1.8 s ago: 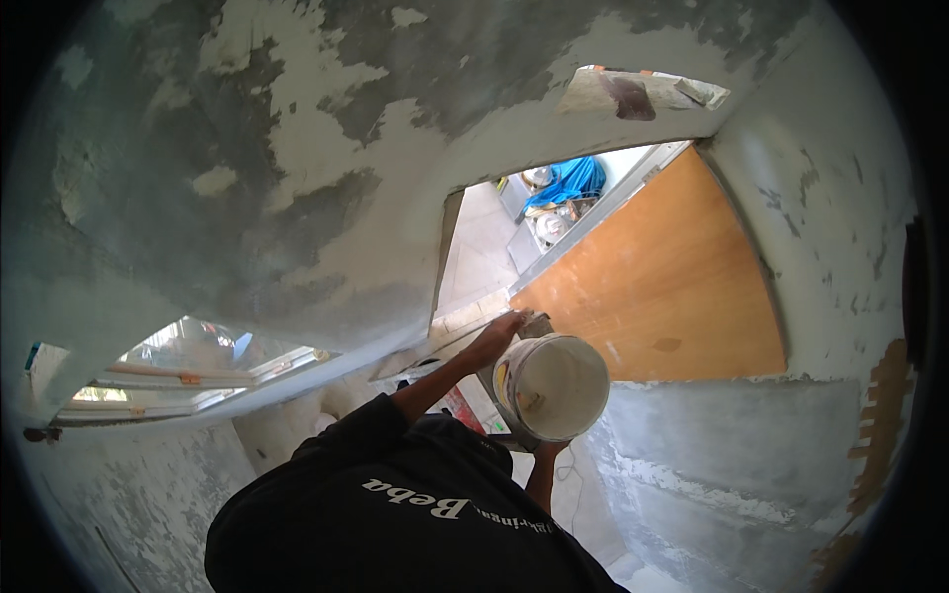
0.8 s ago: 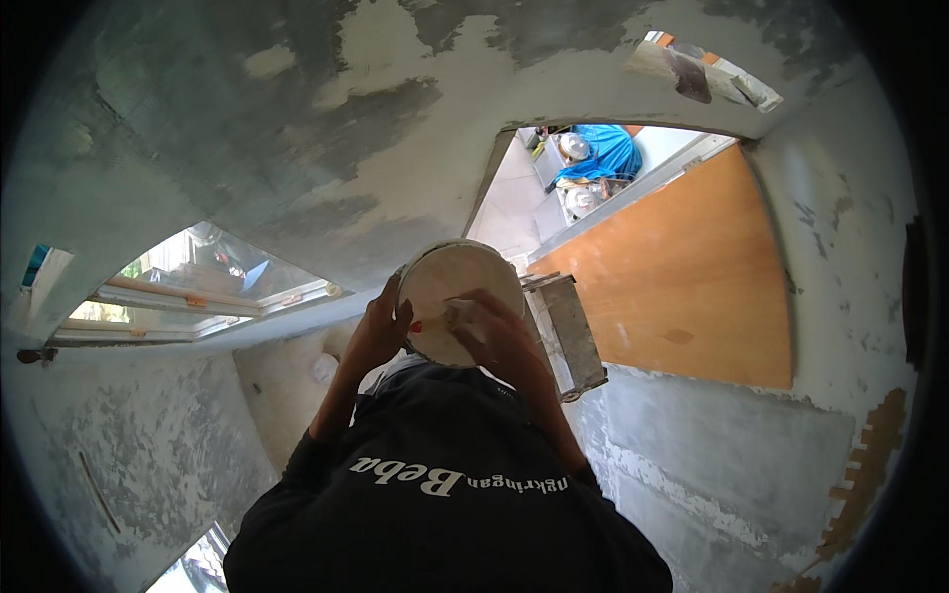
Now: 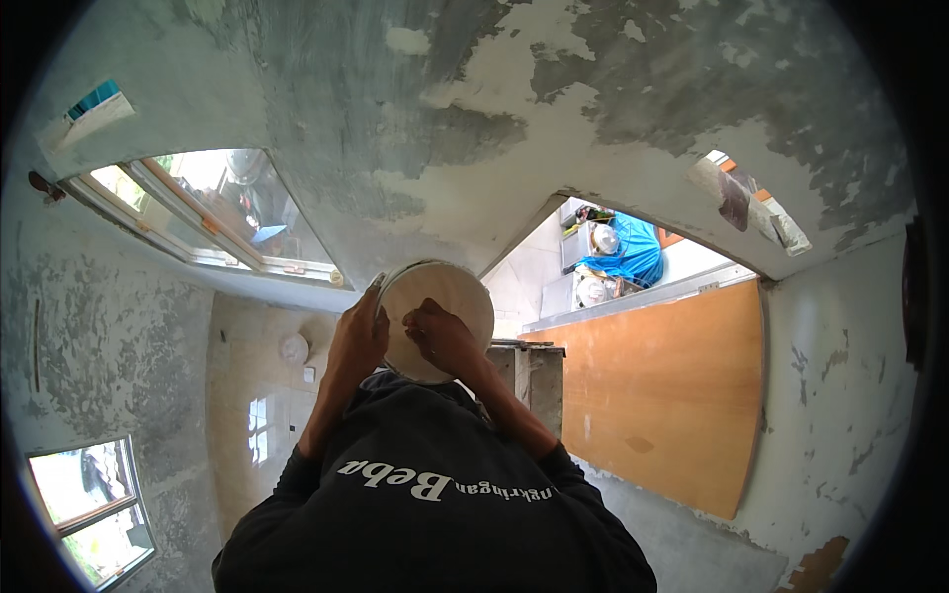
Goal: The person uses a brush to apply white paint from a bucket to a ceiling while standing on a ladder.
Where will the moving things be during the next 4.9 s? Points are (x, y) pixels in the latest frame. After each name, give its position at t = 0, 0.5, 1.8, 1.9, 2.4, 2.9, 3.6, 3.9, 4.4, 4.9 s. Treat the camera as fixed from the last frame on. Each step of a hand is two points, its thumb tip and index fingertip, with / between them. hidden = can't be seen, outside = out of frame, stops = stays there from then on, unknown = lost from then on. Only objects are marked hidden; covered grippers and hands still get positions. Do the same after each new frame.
white paint bucket: (436, 320) (435, 320) (429, 302) (431, 301) (424, 294) (437, 284) (462, 235) (450, 230) (413, 265) (417, 271)
wooden paintbrush with red tip: (409, 325) (417, 326) (419, 305) (417, 315) (443, 295) (492, 257) (685, 85) (611, 27) (486, 206) (511, 142)
left hand: (381, 312)/(380, 279) (383, 314)/(381, 285) (372, 320)/(372, 277) (376, 318)/(375, 274) (367, 299)/(367, 263) (367, 291)/(370, 251) (383, 232)/(398, 197) (375, 233)/(385, 196) (355, 276)/(357, 239) (360, 280)/(359, 242)
right hand: (414, 330)/(410, 322) (421, 332)/(417, 326) (425, 312)/(420, 307) (422, 321)/(416, 315) (462, 294)/(458, 281) (548, 237)/(533, 232) (739, 112)/(735, 77) (604, 77)/(620, 61) (489, 247)/(478, 242) (535, 147)/(535, 132)

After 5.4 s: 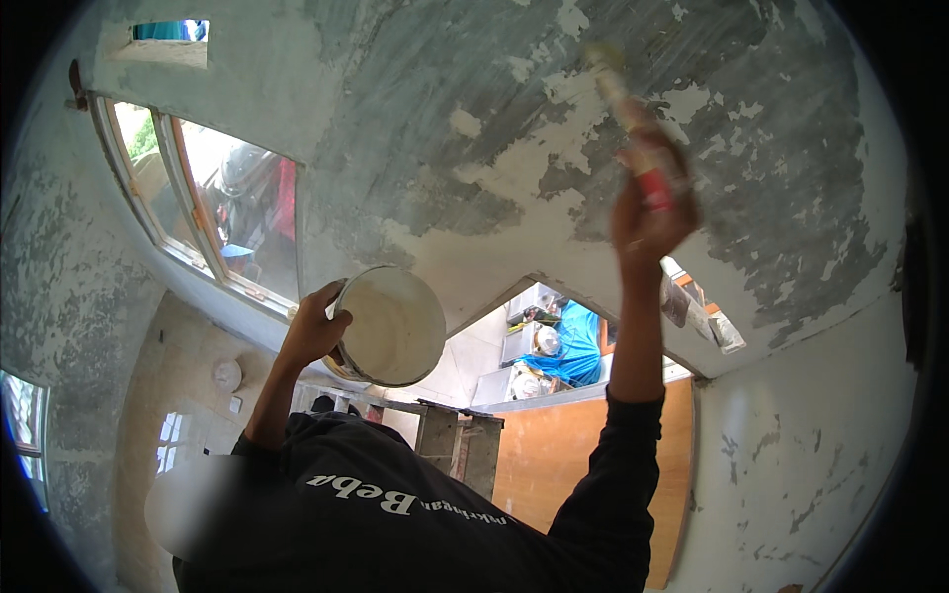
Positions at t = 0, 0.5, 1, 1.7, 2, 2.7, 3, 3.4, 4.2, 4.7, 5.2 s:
white paint bucket: (387, 326) (381, 327) (394, 321) (382, 324) (391, 325) (368, 347) (365, 356) (371, 349) (333, 341) stops
wooden paintbrush with red tip: (627, 119) (455, 275) (653, 112) (468, 307) (576, 264) (477, 291) (457, 311) (445, 353) (441, 292) (407, 315) (414, 309)
left hand: (346, 315)/(351, 285) (337, 315)/(337, 280) (350, 311)/(353, 275) (338, 314)/(341, 279) (349, 316)/(352, 286) (328, 340)/(330, 313) (325, 344)/(329, 317) (336, 341)/(341, 322) (300, 340)/(304, 325) stops
right hand: (629, 150)/(633, 132) (448, 314)/(445, 305) (666, 135)/(669, 120) (470, 326)/(469, 317) (583, 278)/(584, 267) (459, 323)/(462, 321) (446, 349)/(446, 330) (442, 374)/(438, 356) (433, 320)/(435, 302) (397, 338)/(396, 326) (409, 320)/(400, 312)

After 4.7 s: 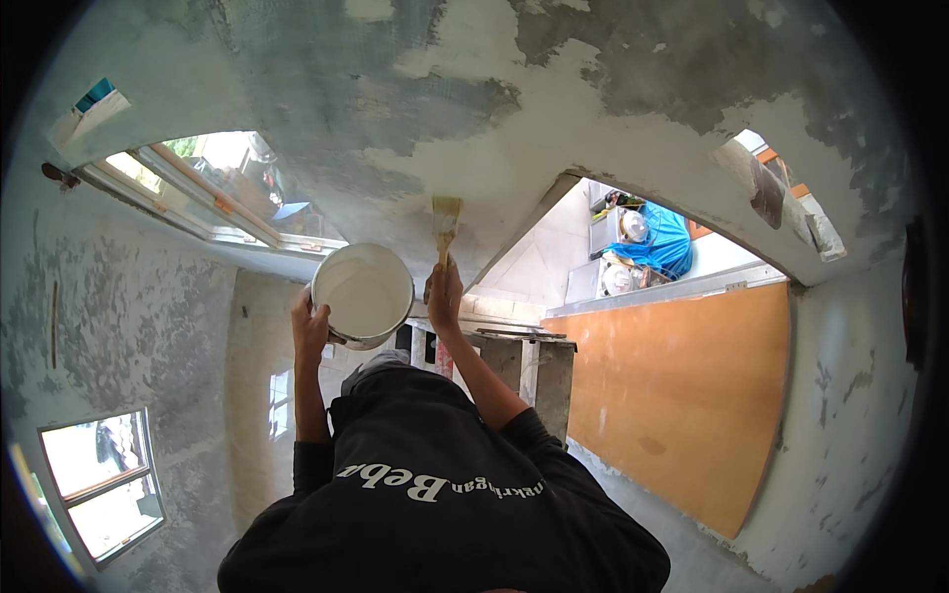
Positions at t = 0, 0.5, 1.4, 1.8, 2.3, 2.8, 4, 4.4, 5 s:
white paint bucket: (362, 294) (363, 286) (354, 294) (351, 294) (361, 292) (368, 291) (377, 284) stops
wooden paintbrush with red tip: (445, 237) (440, 234) (426, 259) (405, 203) (460, 224) (456, 266) (464, 272) (494, 201) (469, 231)
left hand: (326, 308)/(328, 288) (326, 302)/(326, 281) (316, 308)/(313, 286) (314, 307)/(312, 286) (322, 306)/(319, 282) (328, 304)/(325, 280) (336, 294)/(333, 270) stops
right hand: (437, 265)/(436, 251) (436, 247)/(426, 241) (424, 272)/(416, 274) (400, 226)/(393, 238) (455, 247)/(448, 242) (453, 266)/(449, 271) (461, 278)/(456, 282) (491, 223)/(478, 224) (464, 253)/(458, 244)

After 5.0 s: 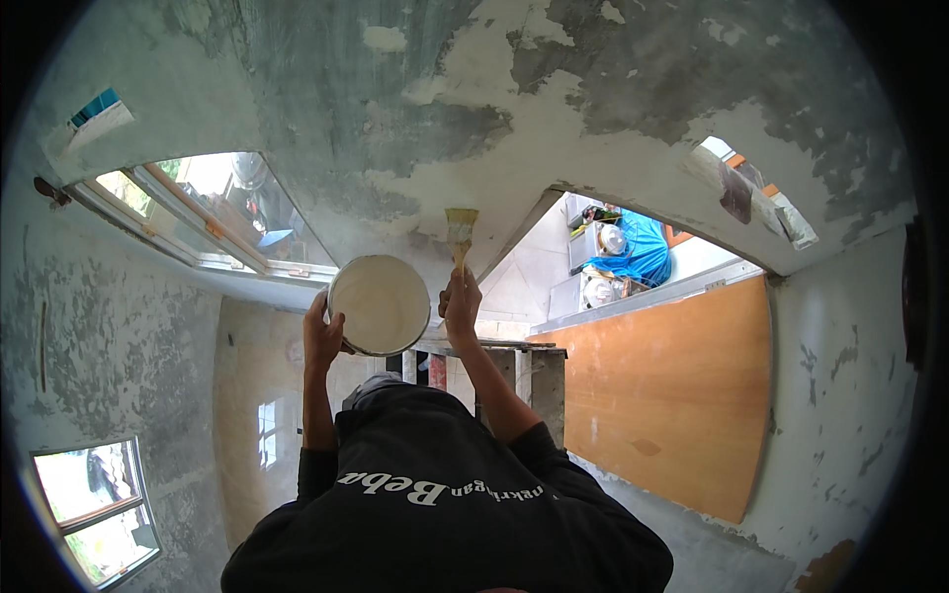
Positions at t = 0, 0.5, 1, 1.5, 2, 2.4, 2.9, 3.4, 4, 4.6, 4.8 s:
white paint bucket: (378, 304) (377, 310) (390, 305) (395, 310) (397, 305) (395, 300) (395, 310) (401, 303) (411, 298) (421, 309) (440, 308)
wooden paintbrush with red tip: (460, 249) (469, 255) (522, 168) (462, 288) (511, 219) (485, 257) (470, 287) (500, 245) (479, 272) (458, 322) (450, 310)
left hand: (339, 313)/(335, 289) (339, 320)/(335, 296) (348, 312)/(346, 288) (354, 316)/(352, 294) (356, 311)/(355, 287) (351, 309)/(351, 282) (350, 318)/(350, 294) (357, 307)/(358, 284) (364, 301)/(368, 270) (375, 302)/(380, 272) (400, 296)/(408, 264)
right hand: (456, 270)/(450, 262) (466, 265)/(457, 275) (514, 204)/(505, 201) (460, 294)/(453, 298) (508, 250)/(495, 237) (481, 272)/(474, 264) (470, 284)/(473, 295) (500, 265)/(488, 272) (482, 285)/(473, 281) (476, 335)/(477, 331) (452, 325)/(458, 321)

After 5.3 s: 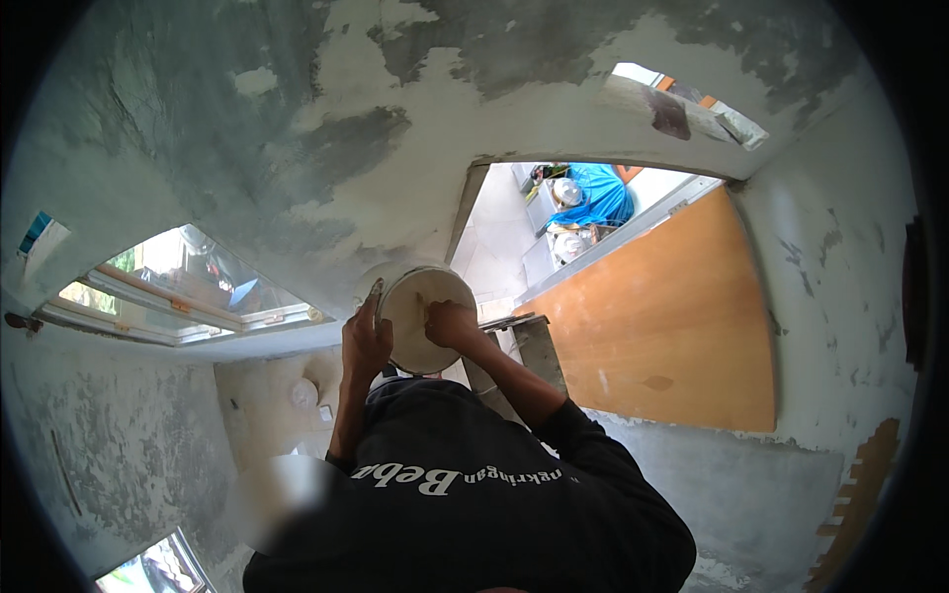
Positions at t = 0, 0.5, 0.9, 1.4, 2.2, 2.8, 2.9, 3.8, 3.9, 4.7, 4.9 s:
white paint bucket: (424, 319) (426, 314) (419, 314) (420, 317) (416, 314) (394, 296) (391, 295) (355, 338) (360, 341) (363, 348) (363, 349)
wooden paintbrush with red tip: (426, 308) (428, 316) (418, 326) (425, 319) (428, 318) (451, 257) (451, 249) (412, 245) (413, 255) (429, 134) (434, 118)
left hand: (381, 321)/(378, 285) (383, 323)/(381, 284) (375, 319)/(375, 279) (377, 319)/(379, 284) (367, 313)/(370, 280) (343, 319)/(339, 281) (341, 320)/(336, 282) (312, 362)/(302, 326) stops
right hand: (428, 324)/(435, 320) (422, 330)/(433, 328) (413, 327)/(416, 332) (439, 323)/(438, 317) (448, 325)/(440, 315) (474, 279)/(460, 277) (474, 273)/(459, 271) (420, 264)/(407, 267) (423, 274)/(410, 278) (446, 173)/(423, 173) (448, 158)/(424, 157)

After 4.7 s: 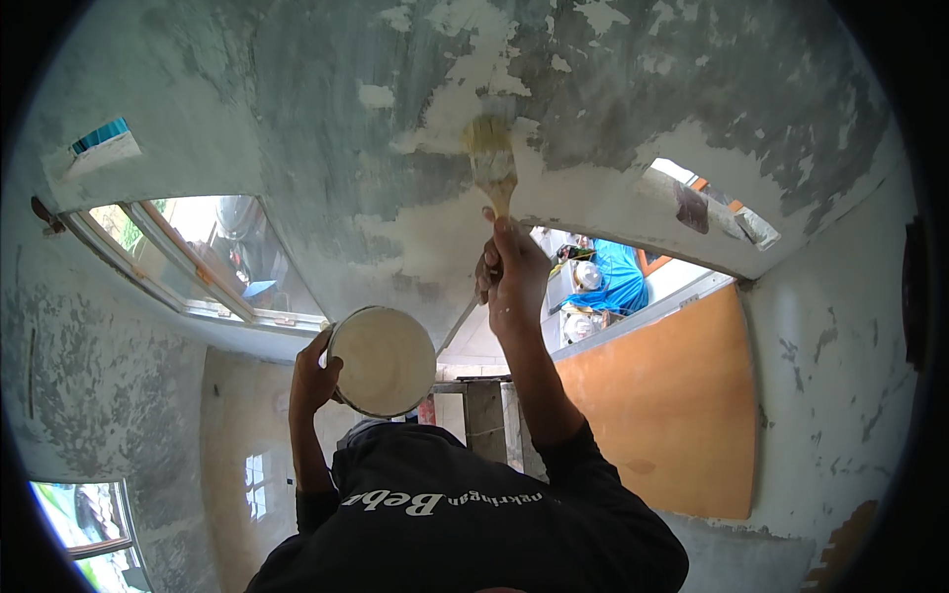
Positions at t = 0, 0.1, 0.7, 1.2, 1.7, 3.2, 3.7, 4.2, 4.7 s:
white paint bucket: (381, 362) (381, 362) (375, 363) (382, 348) (410, 342) (406, 373) (394, 352) (393, 363) (385, 354)
wooden paintbrush with red tip: (498, 187) (506, 174) (440, 314) (475, 276) (473, 293) (465, 306) (473, 267) (436, 332) (470, 294)
left hand: (333, 361)/(335, 326) (333, 362)/(334, 328) (328, 365)/(325, 332) (330, 353)/(329, 322) (354, 336)/(350, 309) (400, 354)/(377, 352) (371, 350)/(352, 359) stops
right hand: (506, 221)/(484, 218) (511, 209)/(488, 205) (443, 325)/(434, 329) (478, 293)/(464, 294) (482, 317)/(464, 319) (468, 329)/(454, 335) (471, 285)/(455, 288) (434, 333)/(423, 337) (468, 304)/(456, 310)

